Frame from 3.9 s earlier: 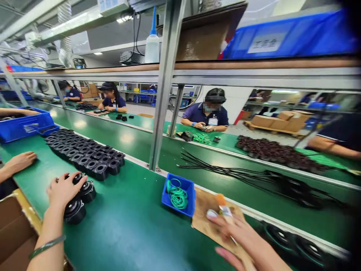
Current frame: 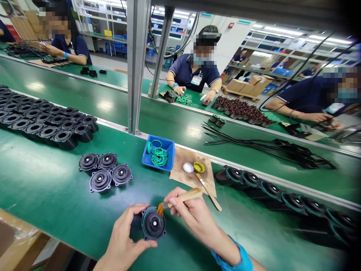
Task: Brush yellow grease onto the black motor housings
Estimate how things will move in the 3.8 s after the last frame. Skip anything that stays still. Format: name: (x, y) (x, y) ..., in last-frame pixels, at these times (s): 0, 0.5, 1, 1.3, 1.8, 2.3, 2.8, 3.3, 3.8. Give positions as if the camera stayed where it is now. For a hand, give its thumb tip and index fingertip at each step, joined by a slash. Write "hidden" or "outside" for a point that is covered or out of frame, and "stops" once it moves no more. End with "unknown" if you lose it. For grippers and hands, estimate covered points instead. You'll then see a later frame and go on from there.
wooden-handled brush: (179, 199) (192, 211) (182, 224) (164, 253) (199, 234) (195, 238) (168, 256) (193, 244) (170, 228)
black motor housing: (153, 224) (151, 226) (147, 225) (147, 222) (143, 219) (139, 218) (141, 219) (139, 221) (137, 224)
green rubber O-ring: (153, 224) (155, 227) (154, 228) (152, 222) (143, 219) (139, 218) (141, 218) (140, 220) (144, 223)
left hand: (158, 240)/(147, 210) (155, 233)/(148, 220) (150, 230)/(148, 220) (148, 230)/(143, 214) (149, 234)/(133, 209) (143, 236)/(129, 209) (137, 236)/(132, 213) (142, 237)/(130, 214) (137, 230)/(135, 220)
right hand: (170, 196)/(165, 212) (180, 207)/(177, 225) (163, 224)/(163, 233) (164, 262)/(158, 259) (193, 243)/(174, 227) (190, 247)/(164, 228) outside/(142, 266) (180, 255)/(162, 257) (158, 232)/(149, 241)

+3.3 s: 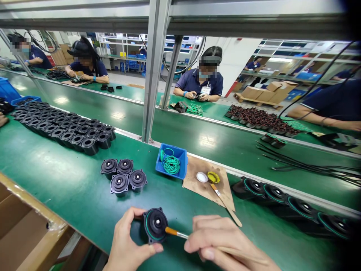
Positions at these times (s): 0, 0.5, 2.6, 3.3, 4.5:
wooden-handled brush: (210, 244) (187, 230) outside (173, 157) (179, 211)
black motor housing: (155, 225) (154, 227) outside hidden hidden
black motor housing: (138, 181) (138, 181) (138, 181) (155, 207) (158, 211)
left hand: (158, 243)/(146, 217) (153, 234)/(152, 222) (141, 205)/(143, 191) (151, 218)/(159, 187) (157, 224)/(155, 210)
right hand: (198, 251)/(181, 255) (176, 231)/(167, 241) (348, 246)/(349, 236) (169, 158)/(169, 159) (171, 222)/(165, 219)

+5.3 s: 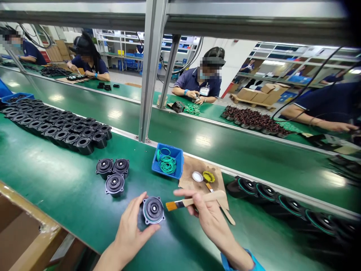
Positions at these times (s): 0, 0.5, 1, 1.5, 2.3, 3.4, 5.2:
wooden-handled brush: (195, 199) (180, 204) (180, 197) (189, 205) (182, 248) (187, 228) (172, 157)
black motor housing: (153, 211) (153, 211) (157, 218) (162, 225) (163, 220) (174, 240) (337, 247)
black motor housing: (115, 184) (115, 184) (115, 184) (115, 184) (115, 184) (115, 184) (150, 217)
green rubber O-ring: (153, 210) (154, 210) (158, 217) (167, 225) (168, 218) (179, 242) (343, 246)
left hand: (156, 221)/(146, 194) (159, 224)/(147, 200) (165, 236)/(153, 207) (165, 231)/(157, 216) (161, 223)/(160, 211) (171, 261)/(164, 211) (148, 225)/(143, 200)
right hand: (193, 191)/(175, 196) (171, 198)/(176, 208) (167, 197)/(168, 210) (176, 205)/(180, 220) (170, 241)/(172, 248) (169, 266)/(179, 238) (169, 157)/(169, 163)

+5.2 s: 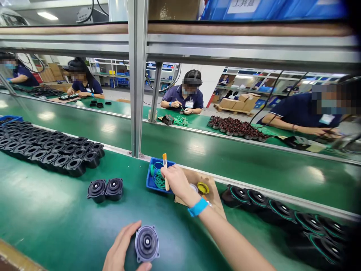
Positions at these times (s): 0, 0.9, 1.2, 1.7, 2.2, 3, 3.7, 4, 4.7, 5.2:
wooden-handled brush: (166, 172) (168, 226) (173, 242) (173, 246) (175, 238) (177, 247) (174, 256) (176, 254) (177, 231) (174, 230)
left hand: (145, 254)/(139, 223) (150, 262)/(143, 232) (146, 263)/(141, 250) (140, 255)/(144, 258) (139, 252)/(147, 254) (140, 252)/(146, 249) (139, 253)/(150, 255) (138, 252)/(145, 252) (150, 249)/(139, 227) (151, 249)/(139, 228)
right hand: (163, 172)/(163, 178) (150, 245)/(160, 236) (158, 260)/(155, 243) (165, 264)/(160, 270) (159, 259)/(162, 243) (165, 264)/(155, 262) (166, 262)/(157, 253) (167, 270)/(157, 267) (170, 222)/(168, 237) (165, 223)/(167, 243)

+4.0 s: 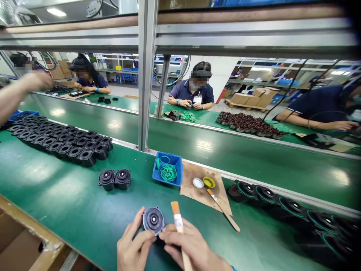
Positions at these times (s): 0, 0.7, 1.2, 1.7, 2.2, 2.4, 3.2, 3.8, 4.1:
wooden-handled brush: (181, 236) (182, 218) (179, 216) (181, 207) (189, 211) (188, 212) (182, 244) (172, 259) (177, 256)
black motor housing: (153, 221) (152, 224) (152, 224) (153, 231) (157, 238) (156, 237) (151, 233) (153, 232) (154, 234)
green rubber O-ring: (153, 221) (152, 223) (152, 223) (154, 231) (159, 240) (160, 240) (157, 235) stops
left hand: (145, 234)/(152, 234) (156, 232)/(146, 214) (157, 233)/(145, 214) (158, 239)/(148, 215) (157, 242)/(154, 224) (151, 238)/(154, 226) (152, 239)/(155, 226) (155, 239)/(151, 222) (155, 238)/(151, 222)
right hand: (173, 249)/(163, 246) (175, 209)/(173, 223) (171, 209)/(173, 227) (171, 203)/(177, 226) (177, 207)/(178, 225) (177, 208)/(182, 233) (168, 248)/(167, 255) outside outside/(171, 265)

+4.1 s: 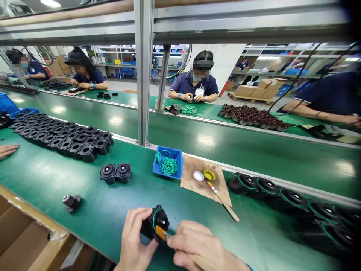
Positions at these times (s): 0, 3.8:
wooden-handled brush: (176, 245) outside
black motor housing: (155, 224) (283, 232)
green rubber O-ring: (159, 224) (286, 229)
right hand: (181, 263)/(170, 252) (320, 264)/(354, 266)

